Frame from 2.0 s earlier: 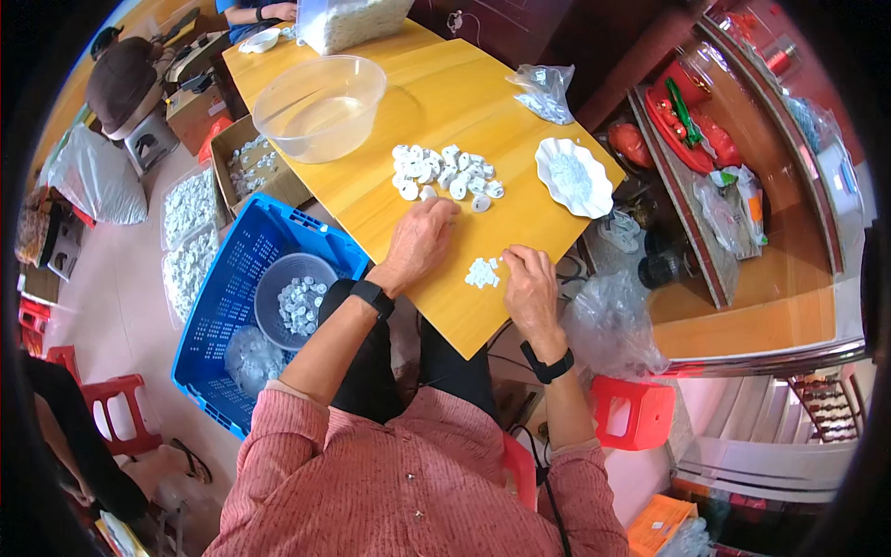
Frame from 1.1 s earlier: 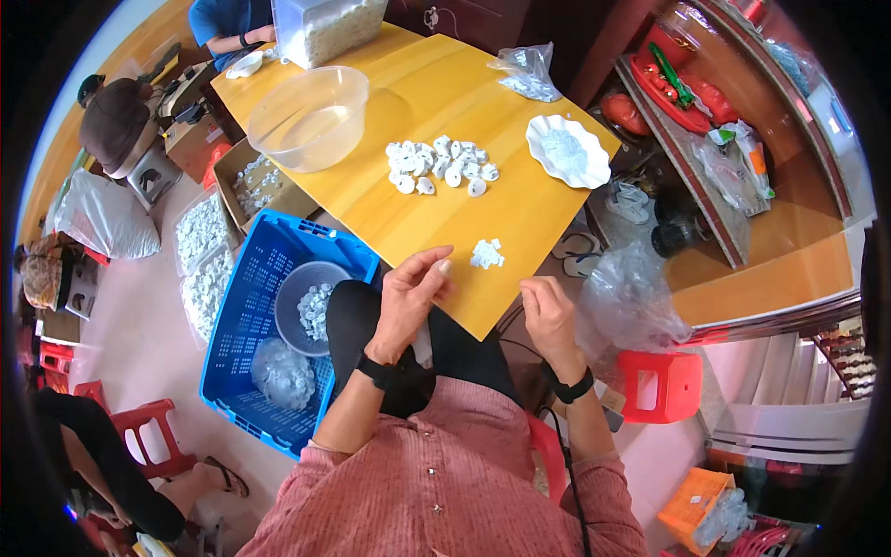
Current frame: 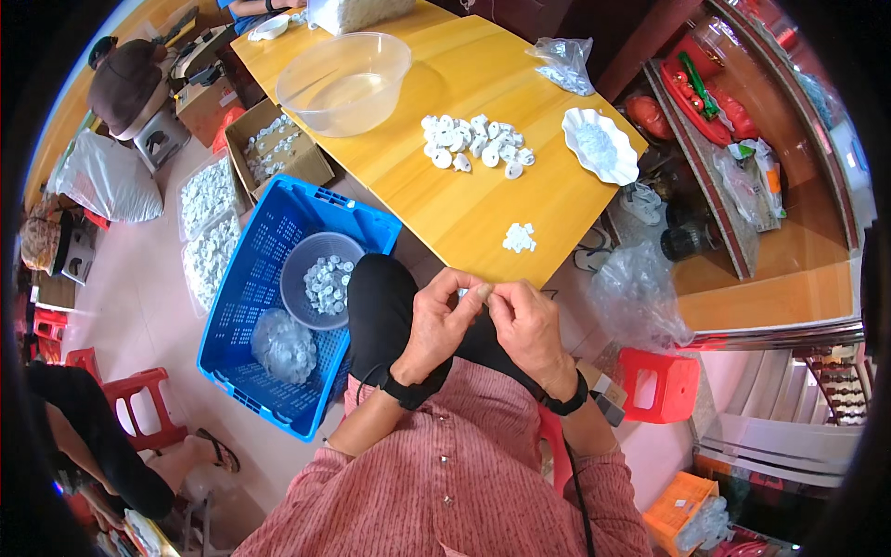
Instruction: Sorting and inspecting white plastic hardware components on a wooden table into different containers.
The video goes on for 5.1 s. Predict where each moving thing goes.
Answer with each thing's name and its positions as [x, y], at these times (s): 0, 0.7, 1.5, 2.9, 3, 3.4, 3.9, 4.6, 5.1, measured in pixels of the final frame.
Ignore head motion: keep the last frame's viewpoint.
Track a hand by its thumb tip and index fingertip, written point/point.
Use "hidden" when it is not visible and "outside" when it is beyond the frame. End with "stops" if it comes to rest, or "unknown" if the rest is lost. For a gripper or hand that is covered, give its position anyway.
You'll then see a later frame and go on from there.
small white plastic pin: hidden [479, 281] [497, 272] [490, 283] [489, 282] hidden hidden hidden hidden
left hand: [484, 289]/[483, 289] [465, 271]/[471, 283] [479, 290]/[475, 258] [481, 299]/[485, 270] [480, 300]/[484, 271] [481, 300]/[485, 273] [479, 296]/[484, 272] stops
right hand: [490, 297]/[499, 294] [486, 285]/[486, 286] [505, 278]/[510, 277] [497, 290]/[504, 284] [495, 291]/[503, 284] [495, 289]/[502, 285] [491, 286]/[496, 280] stops

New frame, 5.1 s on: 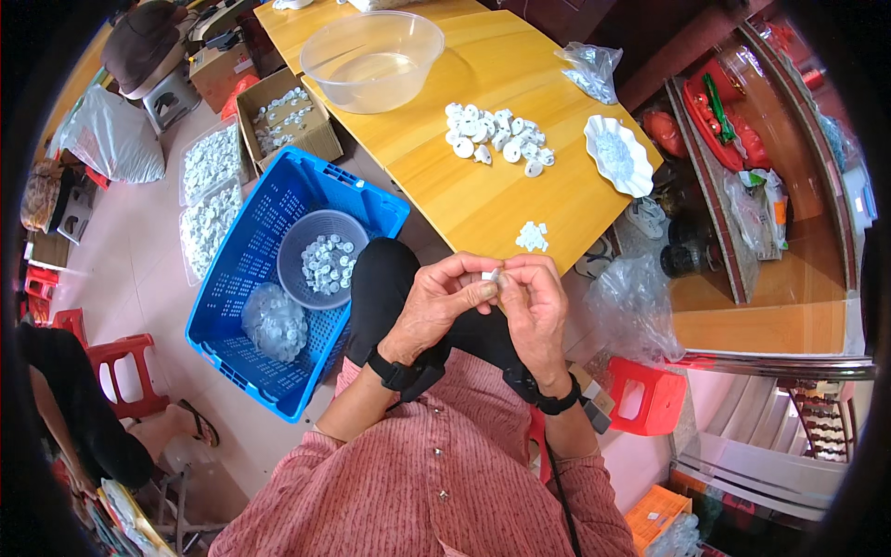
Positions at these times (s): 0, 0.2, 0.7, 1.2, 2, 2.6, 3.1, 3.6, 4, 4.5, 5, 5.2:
left hand: [490, 288]/[498, 267] [491, 287]/[498, 267] [472, 268]/[490, 256] [477, 276]/[492, 259] [486, 282]/[497, 267] [480, 278]/[495, 263] [477, 274]/[493, 260] [478, 275]/[494, 262] [484, 283]/[498, 265] [492, 290]/[499, 271] [480, 269]/[501, 261] [470, 263]/[487, 253]

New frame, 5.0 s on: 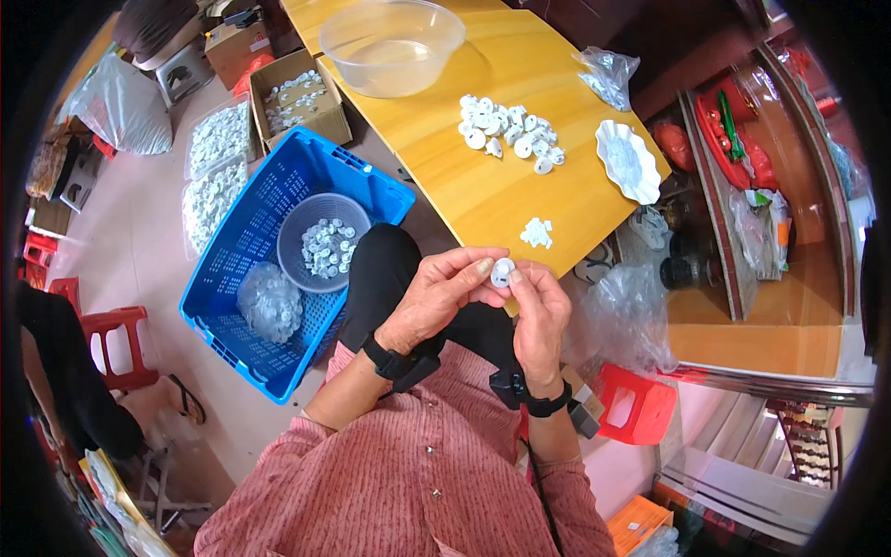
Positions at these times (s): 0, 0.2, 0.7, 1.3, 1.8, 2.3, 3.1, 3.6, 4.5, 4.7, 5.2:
white round plastic cap: [475, 138] [475, 138] [475, 138] [477, 137] [471, 168] [476, 228] [495, 250] [503, 260] [501, 259] [506, 263] [506, 266]
small white plastic pin: hidden hidden hidden hidden hidden [547, 258] [544, 267] [542, 273] [526, 265] [522, 265] [515, 273]
left hand: [483, 260]/[505, 254] [474, 253]/[492, 245] [306, 208]/[305, 206] [477, 147]/[482, 127] [473, 170]/[466, 160] [470, 227]/[466, 228] [484, 246]/[486, 245] [491, 255]/[492, 256] [486, 258]/[496, 243] [491, 266]/[499, 247] [495, 275]/[501, 255]
right hand: [519, 274]/[512, 275] [511, 275]/[507, 274] [518, 279]/[516, 281] [548, 277]/[549, 279] [556, 244]/[559, 233] [551, 267]/[554, 255] [541, 305]/[543, 288] [542, 278]/[541, 275] [534, 270]/[534, 262] [527, 272]/[530, 260] [519, 275]/[526, 260]

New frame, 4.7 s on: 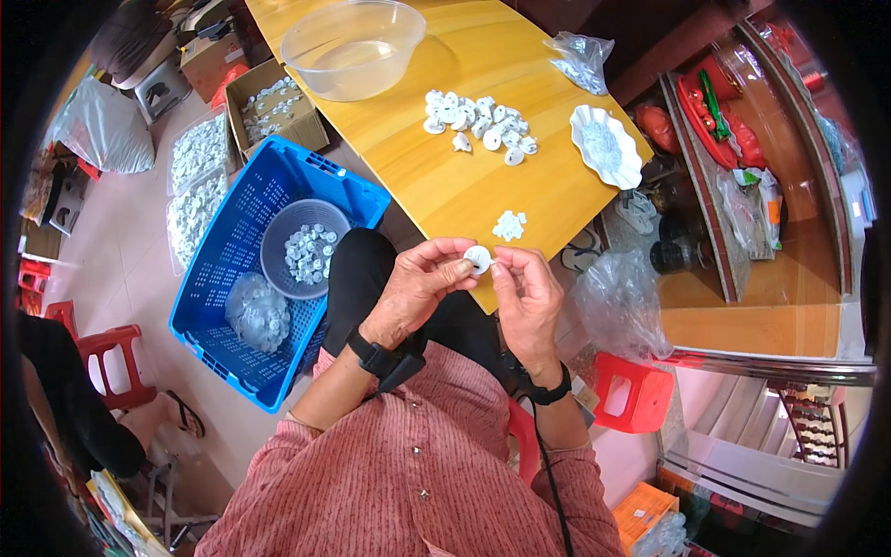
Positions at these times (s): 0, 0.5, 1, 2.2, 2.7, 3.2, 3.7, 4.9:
white round plastic cap: [477, 259] [477, 262] [477, 266] [477, 272] [472, 269] [475, 272] [472, 271] [458, 261]
left hand: [462, 263]/[470, 243] [466, 272]/[473, 251] [472, 281]/[476, 256] [474, 289]/[477, 265] [470, 286]/[475, 263] [471, 288]/[477, 264] [468, 287]/[474, 263] [448, 263]/[456, 247]
right hand: [499, 266]/[501, 254] [491, 271]/[496, 255] [489, 272]/[494, 257] [491, 276]/[498, 260] [490, 273]/[498, 264] [486, 275]/[497, 273] [485, 274]/[492, 275] [483, 277]/[486, 278]

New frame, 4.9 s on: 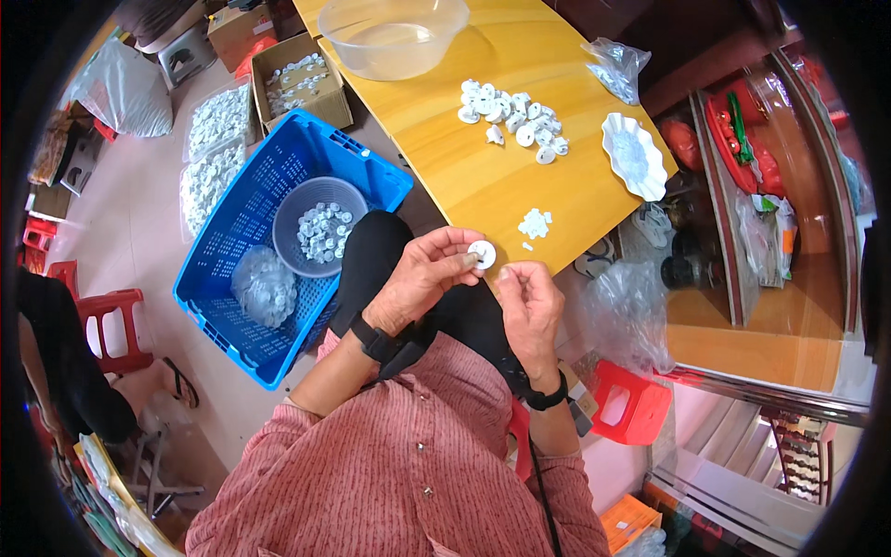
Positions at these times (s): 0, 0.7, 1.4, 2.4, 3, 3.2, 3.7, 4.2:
white round plastic cap: [482, 253] [333, 201] hidden hidden hidden hidden hidden hidden
white round plastic cap: [494, 135] [494, 135] [494, 135] [492, 218] [476, 239] [481, 245] stops
small white plastic pin: [528, 246] [528, 246] [528, 246] hidden hidden [505, 263] [497, 261] [496, 264]
left hand: [471, 255]/[479, 239] [331, 198]/[330, 192] [496, 144]/[498, 126] [493, 222]/[496, 215] [472, 246]/[478, 221] [477, 256]/[480, 230] stops
right hand: [504, 272]/[507, 274] [521, 271]/[527, 271] [534, 273]/[539, 272] [483, 278]/[494, 263] [508, 270]/[514, 266] [507, 268]/[513, 266] [500, 269]/[505, 266] [499, 272]/[504, 268]

